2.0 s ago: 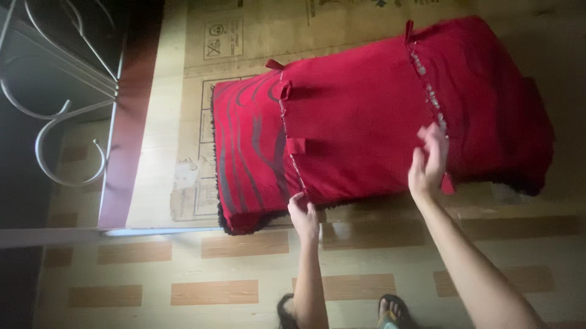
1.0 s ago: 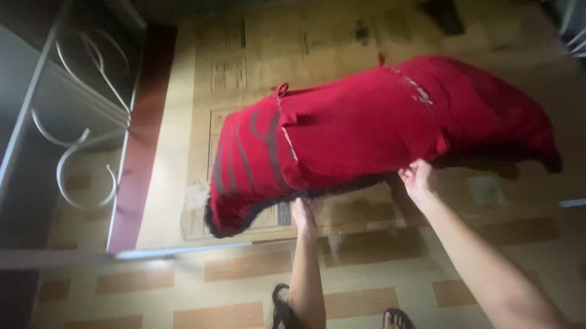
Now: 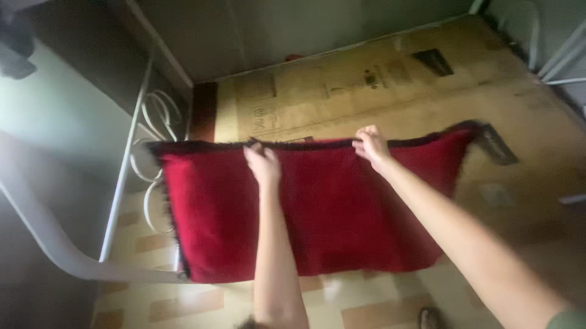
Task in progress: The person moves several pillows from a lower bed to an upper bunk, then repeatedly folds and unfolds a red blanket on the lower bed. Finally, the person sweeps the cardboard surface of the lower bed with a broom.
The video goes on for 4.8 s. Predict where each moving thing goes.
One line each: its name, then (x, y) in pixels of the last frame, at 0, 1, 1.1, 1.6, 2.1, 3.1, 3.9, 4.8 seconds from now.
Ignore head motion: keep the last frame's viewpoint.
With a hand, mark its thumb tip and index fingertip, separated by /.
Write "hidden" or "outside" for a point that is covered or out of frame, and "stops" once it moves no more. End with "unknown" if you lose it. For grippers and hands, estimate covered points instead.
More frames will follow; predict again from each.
red pillow with black fringe: (316, 206) (296, 170) (299, 170) (300, 155) (277, 118) (304, 181) (272, 156) (272, 156)
left hand: (267, 152)/(252, 147) (271, 210)/(261, 227) (269, 210)/(264, 230) (256, 174)/(261, 176) (251, 172)/(249, 170) (279, 226)/(282, 231) (270, 218)/(256, 208) (281, 214)/(275, 197)
right hand: (359, 135)/(359, 134) (331, 203)/(345, 205) (336, 204)/(357, 218) (338, 168)/(336, 166) (333, 152)/(331, 154) (352, 199)/(351, 202) (344, 172)/(361, 166) (298, 210)/(296, 195)

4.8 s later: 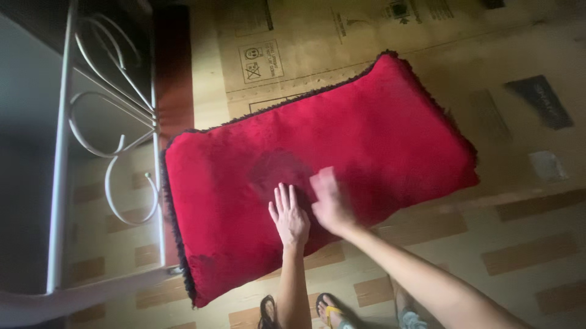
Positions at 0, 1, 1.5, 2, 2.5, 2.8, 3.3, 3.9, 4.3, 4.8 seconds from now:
left hand: (299, 208)/(288, 186) (367, 170)/(372, 161) (257, 165)/(250, 157) (289, 165)/(279, 151) (286, 161)/(282, 149) (269, 165)/(274, 153) (322, 144)/(297, 135) (321, 143)/(297, 135) (313, 146)/(297, 139) (183, 251)/(182, 237)
right hand: (321, 203)/(317, 182) (432, 190)/(449, 182) (286, 182)/(277, 169) (432, 129)/(446, 123) (403, 147)/(400, 144) (314, 150)/(313, 134) (408, 86)/(420, 72) (364, 88)/(365, 80) (396, 80)/(405, 66) (232, 213)/(226, 214)

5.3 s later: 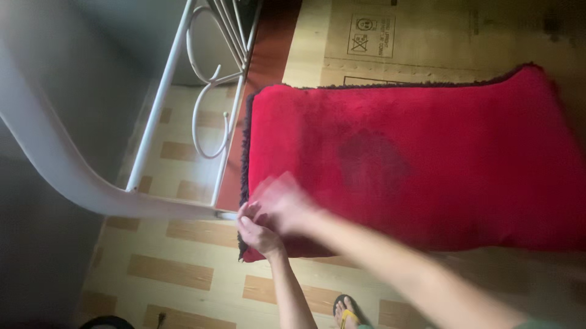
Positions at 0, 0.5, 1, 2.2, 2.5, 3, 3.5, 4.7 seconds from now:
left hand: (243, 220)/(248, 208) (237, 211)/(244, 199) (217, 238)/(223, 225) (234, 230)/(242, 216) (248, 212)/(256, 200) (344, 216)/(335, 196) (310, 217)/(319, 208) (429, 235)/(413, 214)
right hand: (283, 209)/(278, 193) (334, 152)/(340, 133) (291, 141)/(287, 129) (308, 165)/(309, 155) (279, 249)/(275, 235) (485, 215)/(518, 205) (348, 266)/(336, 252) outside

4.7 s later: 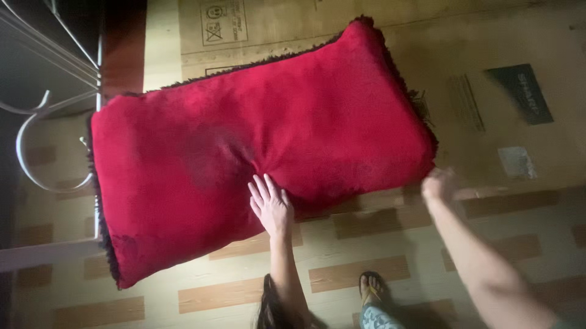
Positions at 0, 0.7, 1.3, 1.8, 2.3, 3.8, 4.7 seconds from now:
left hand: (284, 189)/(264, 174) (255, 188)/(249, 178) (167, 157)/(139, 146) (142, 146)/(128, 142) (137, 145)/(126, 144) (209, 120)/(193, 104) (209, 118)/(186, 111)
right hand: (416, 158)/(432, 147) (388, 128)/(393, 108) (249, 91)/(258, 77) (234, 72)/(254, 67) (113, 142)/(106, 140) (253, 116)/(242, 99) (209, 119)/(204, 106)

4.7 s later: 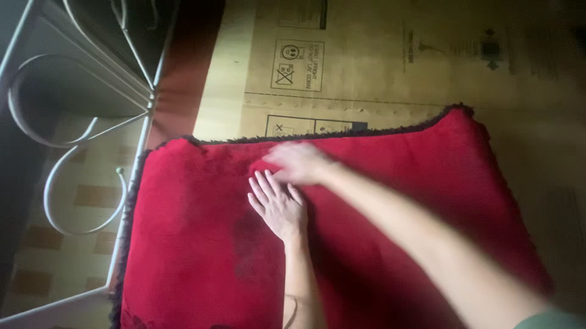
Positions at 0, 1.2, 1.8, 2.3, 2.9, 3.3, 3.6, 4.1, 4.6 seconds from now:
left hand: (289, 184)/(264, 169) (285, 191)/(279, 173) (282, 222)/(286, 208) (315, 224)/(315, 215) (372, 235)/(366, 216) (400, 220)/(371, 205) (408, 216)/(372, 205) (406, 214)/(373, 201) (398, 227)/(375, 208)
right hand: (281, 176)/(276, 158) (341, 183)/(343, 165) (333, 239)/(313, 224) (344, 235)/(340, 214) (414, 216)/(419, 197) (483, 170)/(499, 176) (365, 197)/(358, 178) (472, 146)/(473, 151) (416, 252)/(407, 228)

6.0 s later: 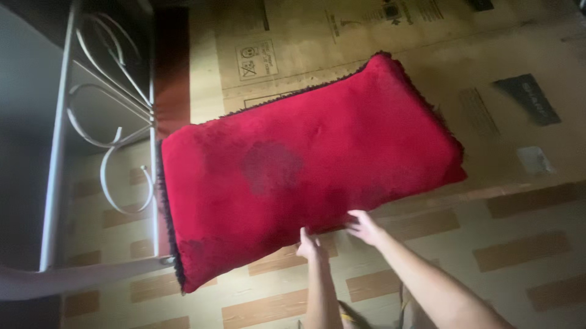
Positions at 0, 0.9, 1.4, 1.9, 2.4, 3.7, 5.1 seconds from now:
red pillow with black fringe: (307, 166) (304, 190) outside hidden hidden hidden hidden
left hand: (301, 225)/(298, 229) (308, 200)/(306, 186) outside unknown
right hand: (347, 213)/(348, 211) (397, 237)/(377, 230) outside unknown

